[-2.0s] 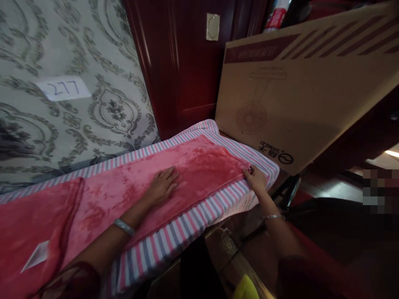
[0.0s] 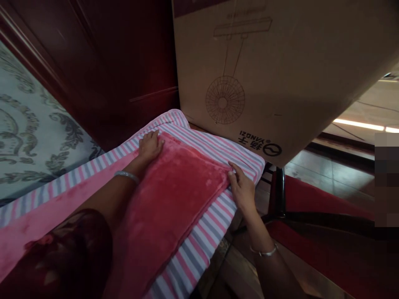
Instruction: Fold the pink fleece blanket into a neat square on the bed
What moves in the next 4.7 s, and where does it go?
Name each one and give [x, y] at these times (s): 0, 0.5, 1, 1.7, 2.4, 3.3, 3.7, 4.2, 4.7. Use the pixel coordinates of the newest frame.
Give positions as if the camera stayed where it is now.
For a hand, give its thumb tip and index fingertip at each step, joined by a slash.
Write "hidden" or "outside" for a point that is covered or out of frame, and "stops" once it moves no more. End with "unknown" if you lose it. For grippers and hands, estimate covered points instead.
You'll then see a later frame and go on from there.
pink fleece blanket: [81, 203] outside outside outside outside outside hidden outside outside
left hand: [163, 141]/[160, 133] [171, 160]/[169, 151] [92, 201]/[92, 191] [95, 180]/[96, 180] [40, 215]/[39, 217] outside/[135, 270] outside/[16, 285] outside/[8, 264] [5, 261]/outside
right hand: [229, 172]/[228, 164] [228, 177]/[227, 171] [229, 180]/[229, 174] [229, 181]/[229, 174] [230, 180]/[231, 175] [213, 174]/[217, 174] [71, 234]/[83, 233] outside outside

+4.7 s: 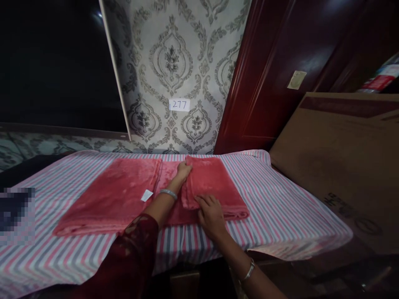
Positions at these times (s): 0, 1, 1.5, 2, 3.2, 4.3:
pink fleece blanket: [163, 189] [160, 186] [162, 188] [163, 189] [159, 193] [156, 197]
left hand: [193, 167]/[191, 167] [181, 167]/[181, 160] [178, 176]/[177, 166] [177, 179]/[173, 165] [181, 159]/[177, 157] [175, 160]/[172, 161]
right hand: [201, 210]/[191, 199] [185, 218]/[175, 208] [182, 218]/[175, 213] [186, 214]/[183, 204] [209, 165]/[208, 158] [203, 166]/[205, 162]

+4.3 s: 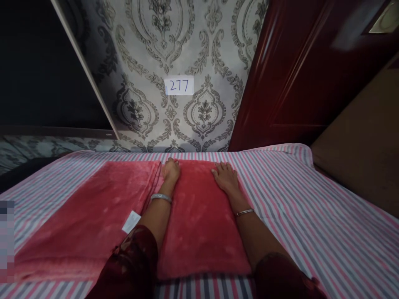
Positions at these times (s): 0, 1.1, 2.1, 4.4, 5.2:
pink fleece blanket: [153, 212] [156, 208] [159, 208] [147, 226] [147, 226]
left hand: [176, 162]/[174, 162] [196, 176]/[189, 167] [199, 203]/[192, 184] outside [140, 248]/[133, 225]
right hand: [213, 169]/[216, 163] [214, 170]/[216, 164] [228, 186]/[228, 175] [232, 214]/[233, 197] [175, 247]/[175, 225]

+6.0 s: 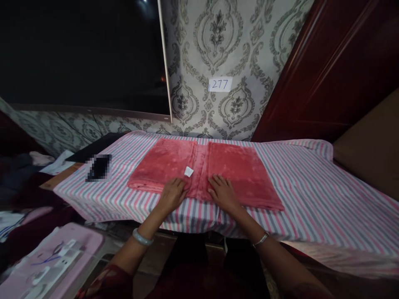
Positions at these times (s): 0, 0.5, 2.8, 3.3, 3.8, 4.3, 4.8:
pink fleece blanket: [199, 169] [198, 168] [232, 161] [235, 170] [238, 169] stops
left hand: [187, 188]/[186, 186] [186, 193]/[187, 186] [241, 140]/[237, 139] [212, 156]/[208, 154] [208, 163]/[201, 157] [211, 174]/[200, 162] [209, 177]/[207, 170]
right hand: [209, 188]/[208, 179] [189, 180]/[184, 174] unknown

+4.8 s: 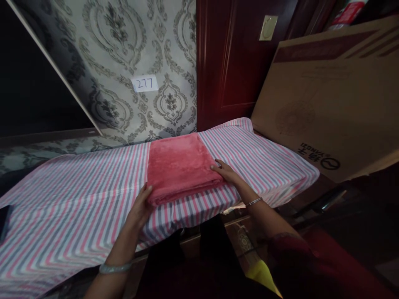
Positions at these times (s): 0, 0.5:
left hand: [155, 186]/[154, 179] [165, 192]/[163, 188]

